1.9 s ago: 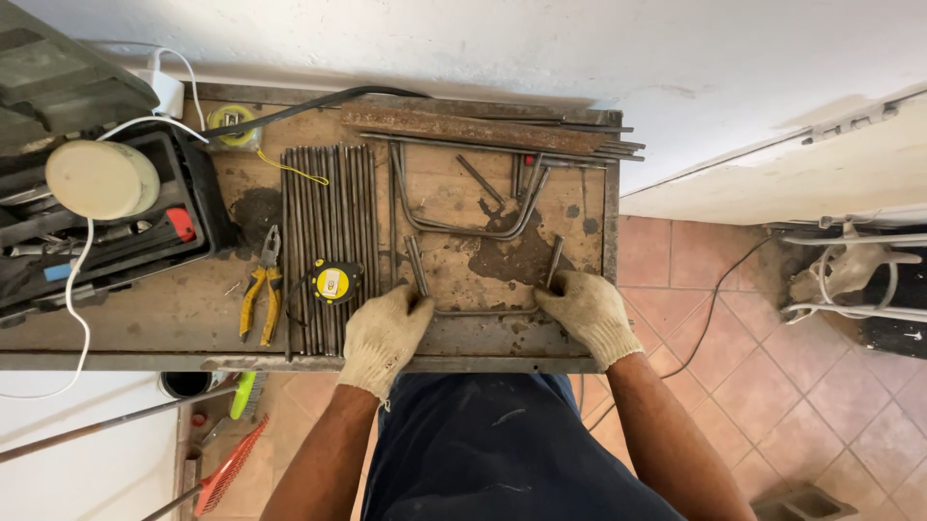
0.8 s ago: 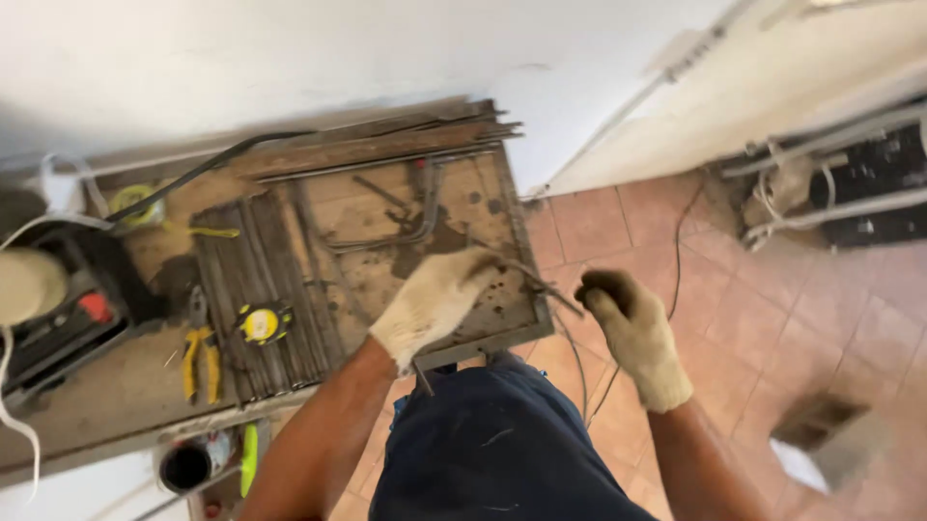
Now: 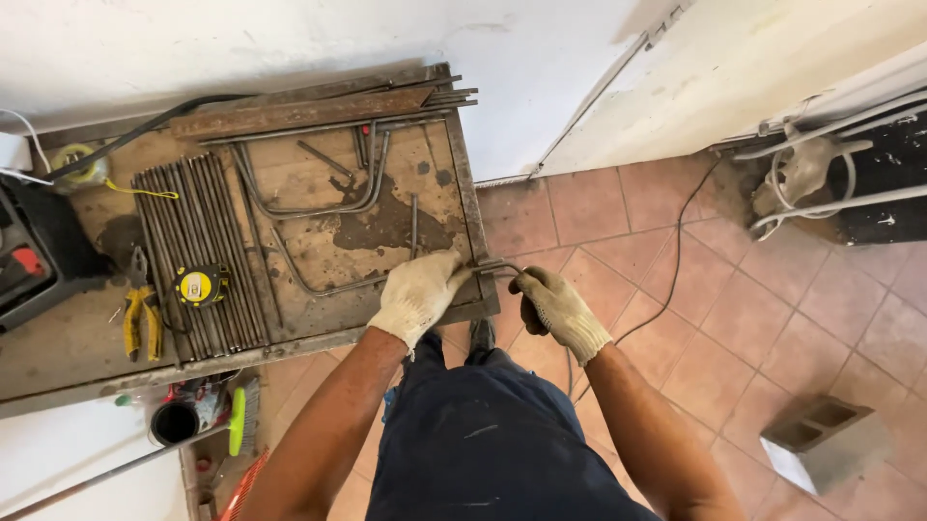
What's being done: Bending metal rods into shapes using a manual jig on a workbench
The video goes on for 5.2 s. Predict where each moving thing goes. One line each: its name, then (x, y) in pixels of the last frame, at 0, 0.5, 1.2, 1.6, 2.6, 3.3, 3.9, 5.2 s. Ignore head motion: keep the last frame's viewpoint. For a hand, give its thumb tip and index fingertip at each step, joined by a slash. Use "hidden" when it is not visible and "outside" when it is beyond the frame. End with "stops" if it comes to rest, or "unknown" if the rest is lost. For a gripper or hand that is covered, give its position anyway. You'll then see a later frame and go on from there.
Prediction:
rusty flat metal bar: (304, 114) (304, 114) (304, 114) (301, 111) (523, 286) (516, 286) (566, 327) (577, 397)
left hand: (469, 271)/(458, 275) (483, 269)/(467, 278) (485, 265)/(468, 275) (483, 267)/(469, 273) (483, 274)/(474, 276) (487, 272)/(477, 275) (488, 271)/(477, 274) (481, 272)/(461, 283)
right hand: (520, 277)/(512, 291) (520, 277)/(515, 295) (518, 274)/(514, 290) (354, 127)/(349, 95) (524, 349)/(529, 296) (520, 348)/(528, 295) (563, 402)/(583, 362) (593, 431)/(592, 451)

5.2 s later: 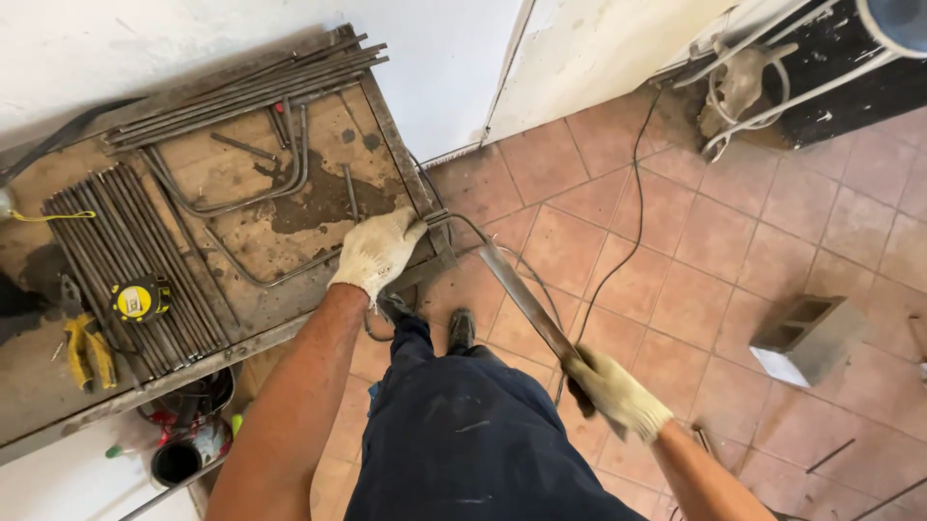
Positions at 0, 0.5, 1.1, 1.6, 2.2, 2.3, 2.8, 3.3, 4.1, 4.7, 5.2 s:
U-shaped bent metal rod: (410, 230) (409, 233) (414, 229) (410, 242) (400, 236) (386, 238) (379, 234) (383, 234) (281, 256) (292, 259) (294, 262)
rusty flat metal bar: (547, 330) (524, 311) (516, 317) (516, 326) (520, 202) (450, 175) (289, 131) stops
left hand: (423, 224)/(407, 240) (398, 239)/(387, 251) (405, 241)/(384, 252) (397, 240)/(383, 240) (335, 285)/(346, 275) (337, 301)/(349, 282) (394, 297)/(386, 297) (410, 286)/(392, 277) (181, 229)/(199, 227) (214, 241)/(213, 264) (222, 246)/(219, 272)
right hand: (567, 356)/(569, 375) (530, 332)/(529, 340) (523, 336)/(521, 345) (539, 360)/(528, 367) (540, 245)/(546, 220) (455, 206)/(460, 167) (327, 150)/(342, 125) (416, 208)/(444, 226) (333, 212)/(341, 215) (322, 208)/(358, 215) (320, 213)/(359, 215)

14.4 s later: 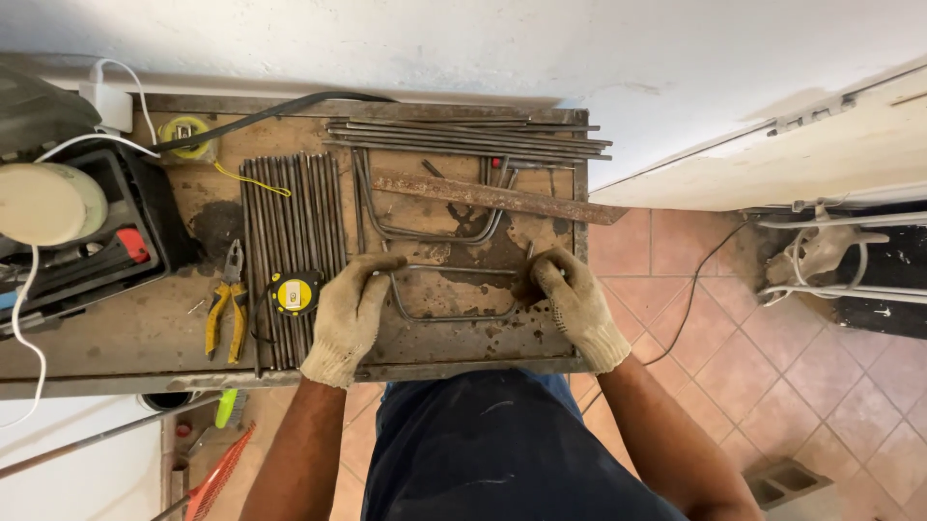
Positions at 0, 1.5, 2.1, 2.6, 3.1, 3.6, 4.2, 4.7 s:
U-shaped bent metal rod: (461, 269) (465, 274) (478, 281) (470, 333) (479, 365) (468, 354) (460, 320) (460, 318)
left hand: (382, 272)/(397, 261) (408, 270)/(404, 263) (414, 275)/(399, 277) (402, 316)/(386, 298) (410, 336)/(397, 318) (404, 334)/(392, 308) (405, 301)/(386, 277) (410, 299)/(387, 276)
right hand: (534, 263)/(520, 256) (528, 261)/(524, 254) (531, 265)/(529, 254) (530, 292)/(524, 268) (540, 335)/(530, 314) (532, 328)/(543, 278) (515, 296)/(535, 259) (512, 294)/(536, 251)

